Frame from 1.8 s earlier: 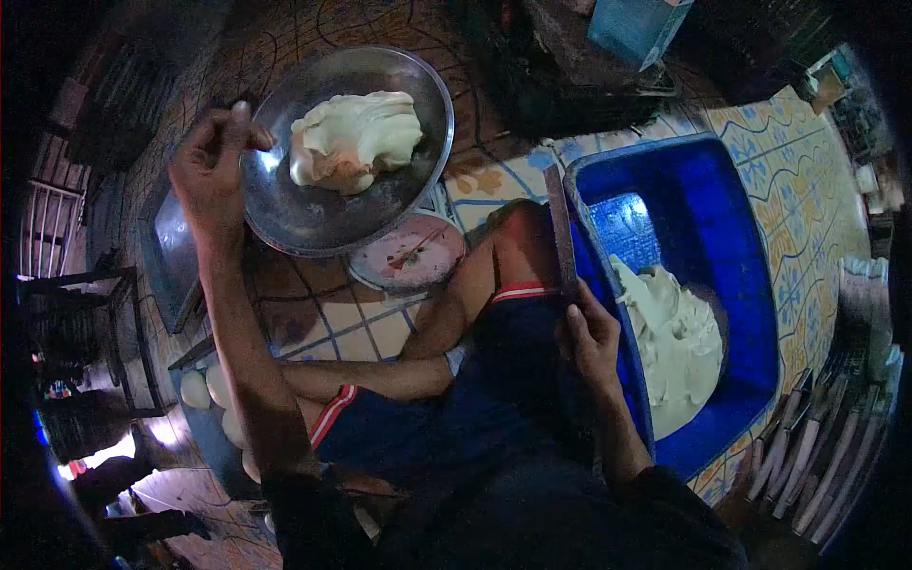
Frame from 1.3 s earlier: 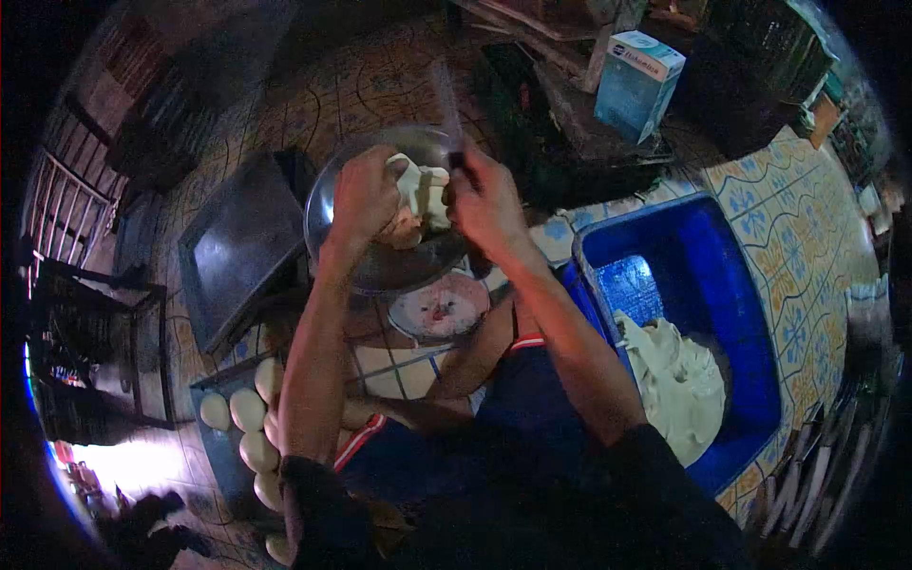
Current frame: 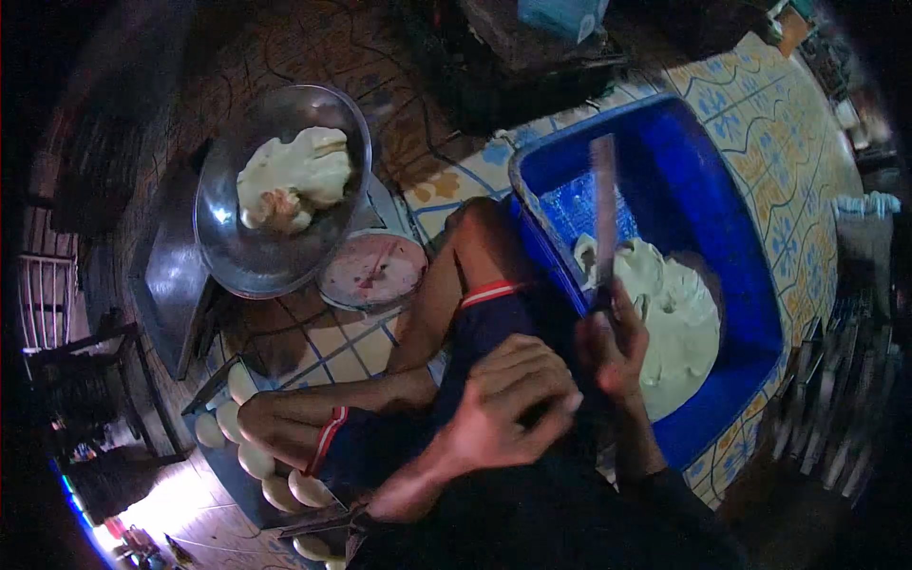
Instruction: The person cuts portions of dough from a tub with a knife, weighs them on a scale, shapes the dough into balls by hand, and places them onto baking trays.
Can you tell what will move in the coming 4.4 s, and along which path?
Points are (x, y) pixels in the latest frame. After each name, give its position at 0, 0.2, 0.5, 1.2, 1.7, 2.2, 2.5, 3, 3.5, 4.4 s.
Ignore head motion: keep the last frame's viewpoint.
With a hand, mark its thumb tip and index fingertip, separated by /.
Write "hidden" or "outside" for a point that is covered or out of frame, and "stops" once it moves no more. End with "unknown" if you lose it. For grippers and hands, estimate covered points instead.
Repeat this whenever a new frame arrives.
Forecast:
long knife with dark handle: (604, 228) (683, 245) (666, 256) hidden hidden hidden (616, 289) stops
portion of dough: (292, 178) (292, 178) (292, 178) (282, 173) (237, 140) (227, 367) (383, 361) (395, 389) (359, 385) (368, 387)
left hand: (569, 388)/(567, 384) (486, 363)/(485, 369) (447, 357)/(452, 364) (224, 244)/(229, 240) (225, 253)/(233, 240) (210, 398)/(240, 325) (319, 372)/(326, 349) (295, 383)/(328, 374) (298, 387)/(318, 374) (303, 386)/(305, 363)
right hand: (593, 313)/(596, 278) (669, 296)/(681, 268) (657, 298)/(668, 268) (280, 209)/(256, 199) (203, 104)/(197, 95) (123, 445)/(113, 402) (364, 336)/(374, 318) (424, 307)/(401, 315) (362, 309)/(353, 305) (390, 323)/(375, 341)

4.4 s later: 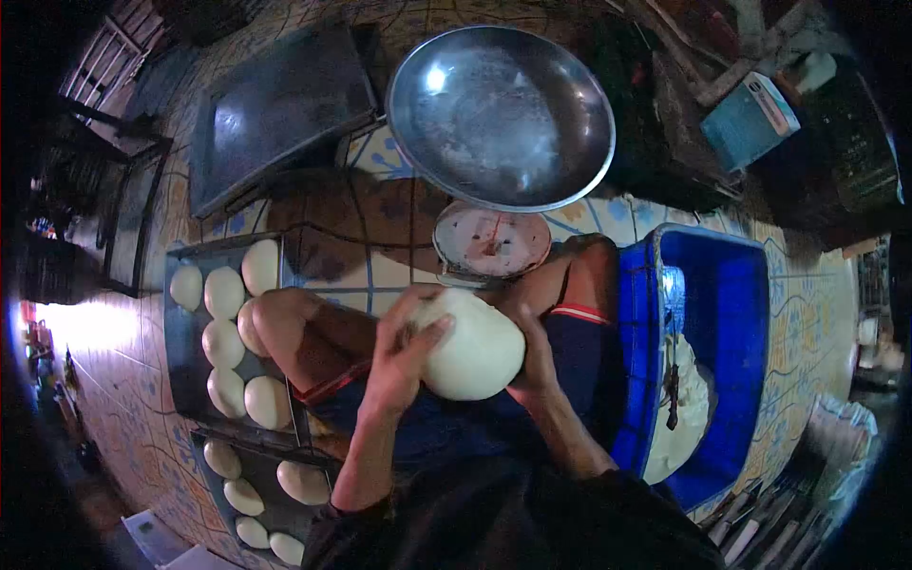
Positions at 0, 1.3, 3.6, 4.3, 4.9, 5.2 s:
long knife with dark handle: (671, 363) (671, 363) (671, 363) (671, 363) (703, 355) (689, 348)
portion of dough: (467, 346) (463, 377) (188, 272) (186, 332) stops
left hand: (440, 315)/(440, 291) (420, 333)/(433, 326) (214, 442)/(208, 418) (352, 395)/(379, 334) (604, 353)/(582, 375) (700, 374)/(689, 376)
right hand: (524, 300)/(483, 307) (525, 302)/(509, 293) (137, 308)/(131, 266) (344, 309)/(353, 235) (701, 369)/(709, 360) (682, 381)/(691, 370)

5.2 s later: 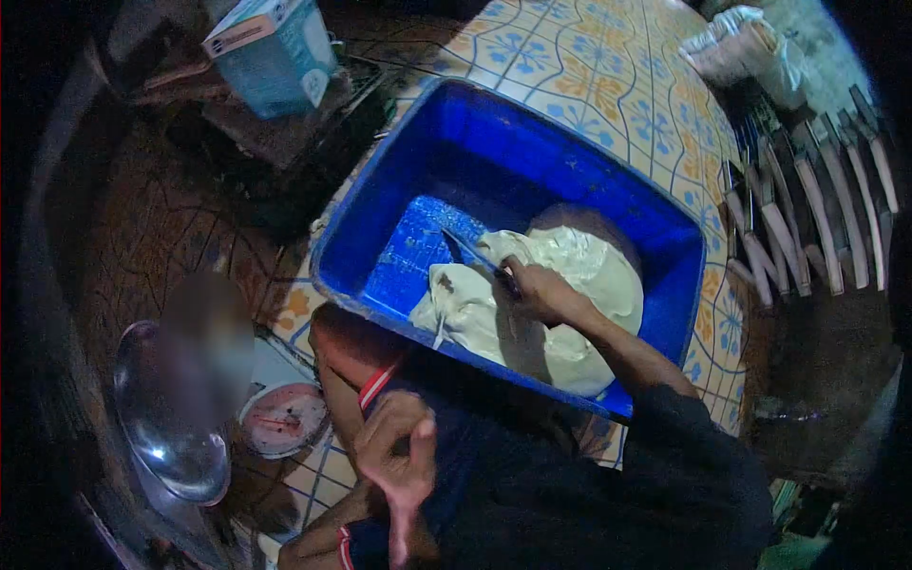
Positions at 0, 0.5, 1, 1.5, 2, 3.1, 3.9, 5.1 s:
long knife with dark handle: (482, 262) (597, 191) (514, 248) (452, 437) (387, 303) (391, 298) (102, 454) (432, 289)
portion of dough: hidden (458, 302) (490, 311) (456, 272) (154, 357) (186, 357) (189, 374) (189, 374)
left hand: (423, 409)/(422, 415) (495, 310)/(442, 253) (512, 290)/(507, 263) (506, 294)/(501, 178) (133, 416)/(93, 376) (151, 398)/(145, 393) (99, 383)/(114, 381) (351, 450)/(363, 452)
right hand: (512, 294)/(512, 267) (594, 245)/(579, 233) (549, 294)/(538, 265) (497, 432)/(467, 423) (459, 322)/(437, 298) (452, 326)/(434, 294) (208, 462)/(180, 419) (483, 326)/(475, 292)

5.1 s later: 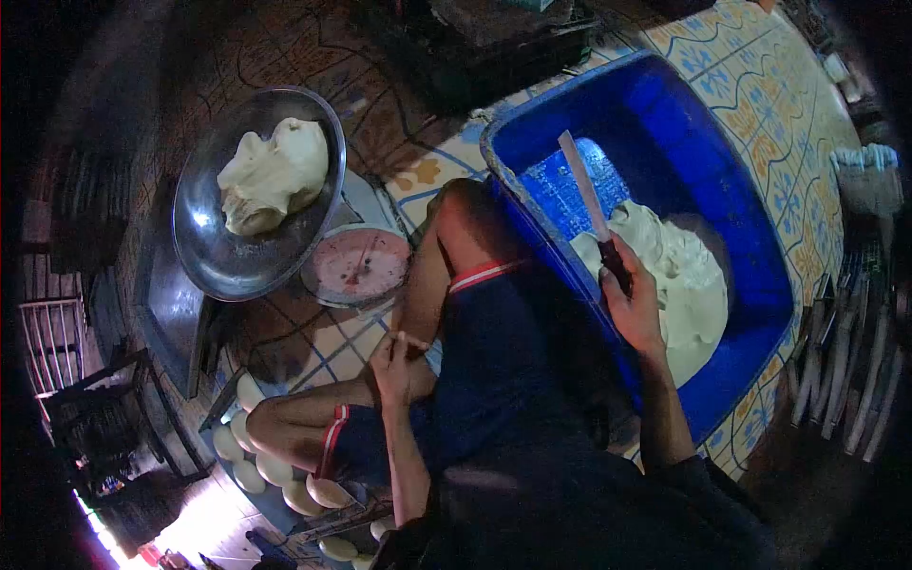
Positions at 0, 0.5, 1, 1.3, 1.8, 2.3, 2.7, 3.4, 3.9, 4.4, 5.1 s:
long knife with dark handle: (590, 202) (566, 133) (239, 191) (202, 186) (337, 228) (585, 143) (656, 265) hidden hidden hidden (561, 297)
portion of dough: (274, 174) (274, 174) (281, 162) (265, 181) (265, 181) (265, 181) (265, 181) (265, 181) (247, 195) (187, 168) (297, 386)
small scrap of dough: hidden hidden (212, 178) (200, 198) (396, 339) (582, 270) hidden hidden hidden hidden hidden
left hand: (400, 329)/(410, 337) (249, 291)/(252, 280) (204, 175)/(206, 171) (187, 186)/(191, 179) (370, 409)/(368, 336) (352, 359)/(370, 341) (341, 346)/(356, 335) (203, 338)/(203, 322) (223, 261)/(221, 257) (232, 261)/(237, 255) (274, 400)/(288, 359)
right hand: (608, 267)/(615, 232) (563, 244)/(573, 195) (303, 257)/(275, 208) (269, 262)/(245, 211) (396, 350)/(379, 306) (610, 252)/(582, 230) (671, 260)/(684, 238) (511, 230)/(475, 210) (230, 219)/(226, 214) (138, 129)/(130, 122) (268, 340)/(271, 343)

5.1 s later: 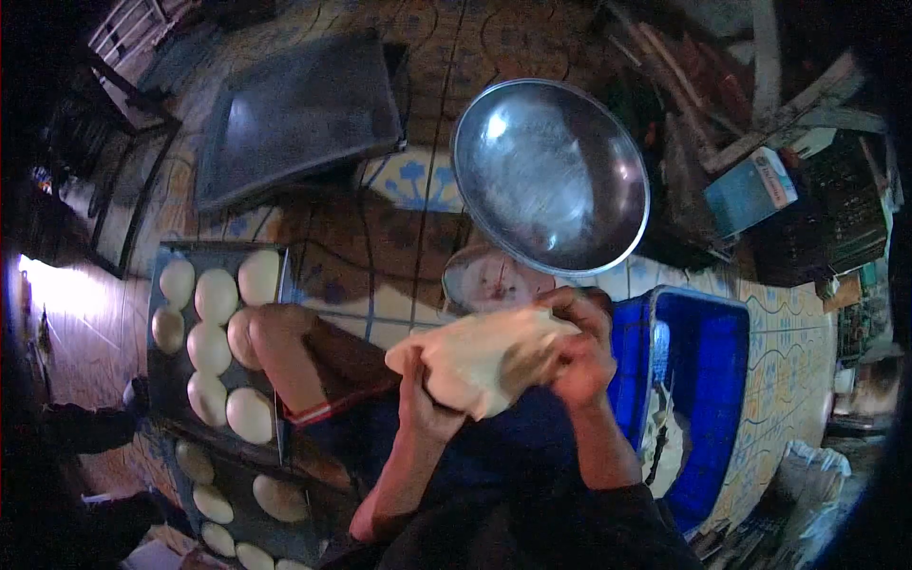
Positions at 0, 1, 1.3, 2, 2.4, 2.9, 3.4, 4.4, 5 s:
portion of dough: (482, 359) (490, 350) (460, 371) (472, 366) (458, 380) (452, 378) (467, 380) (409, 387) (293, 372)
left hand: (408, 344)/(447, 317) (488, 357)/(474, 325) (394, 337)/(424, 340) (472, 351)/(466, 324) (428, 356)/(450, 352) (402, 321)/(434, 326) (435, 343)/(445, 345) (440, 420)/(402, 345) (187, 458)/(172, 444)
right hand: (588, 326)/(526, 313) (548, 323)/(515, 325) (546, 328)/(513, 316) (512, 325)/(490, 328) (483, 374)/(486, 350) (477, 360)/(475, 334) (469, 355)/(475, 347) (384, 402)/(324, 366) (214, 366)/(193, 350)

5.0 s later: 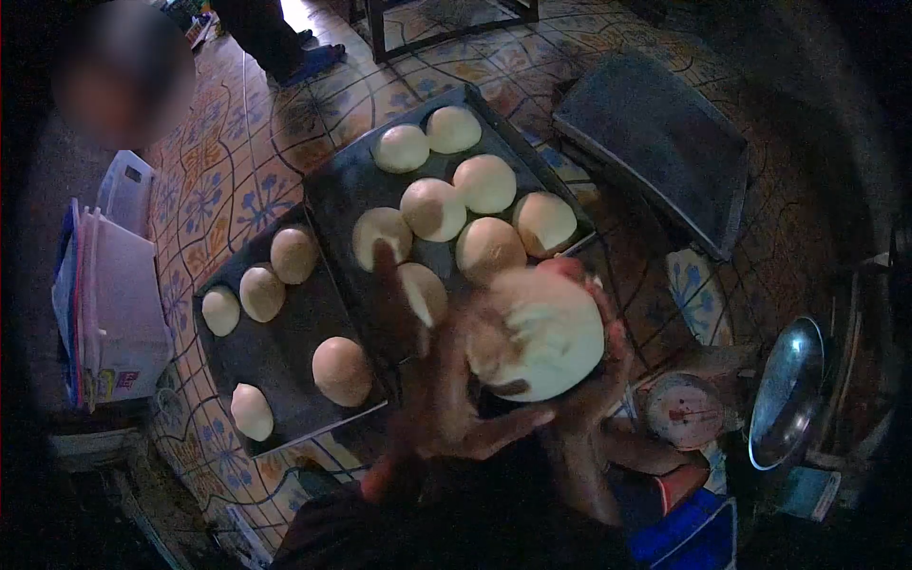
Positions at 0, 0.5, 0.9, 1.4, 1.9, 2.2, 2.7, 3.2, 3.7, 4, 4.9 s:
portion of dough: (536, 333) (343, 185) (343, 185) hidden hidden hidden hidden hidden hidden hidden hidden
left hand: (504, 374)/(490, 335) (452, 336)/(443, 314) (543, 338)/(538, 320) (674, 462)/(670, 453) (685, 528)/(681, 527) (687, 517)/(683, 518) (702, 520)/(708, 497) outside/(686, 565) outside outside outside
right hand: (627, 328)/(586, 273) (484, 284)/(487, 270) (662, 443)/(669, 455) (714, 552)/(708, 536) (713, 529)/(706, 505) (720, 503)/(704, 480) (727, 551)/(742, 522) outside outside outside outside

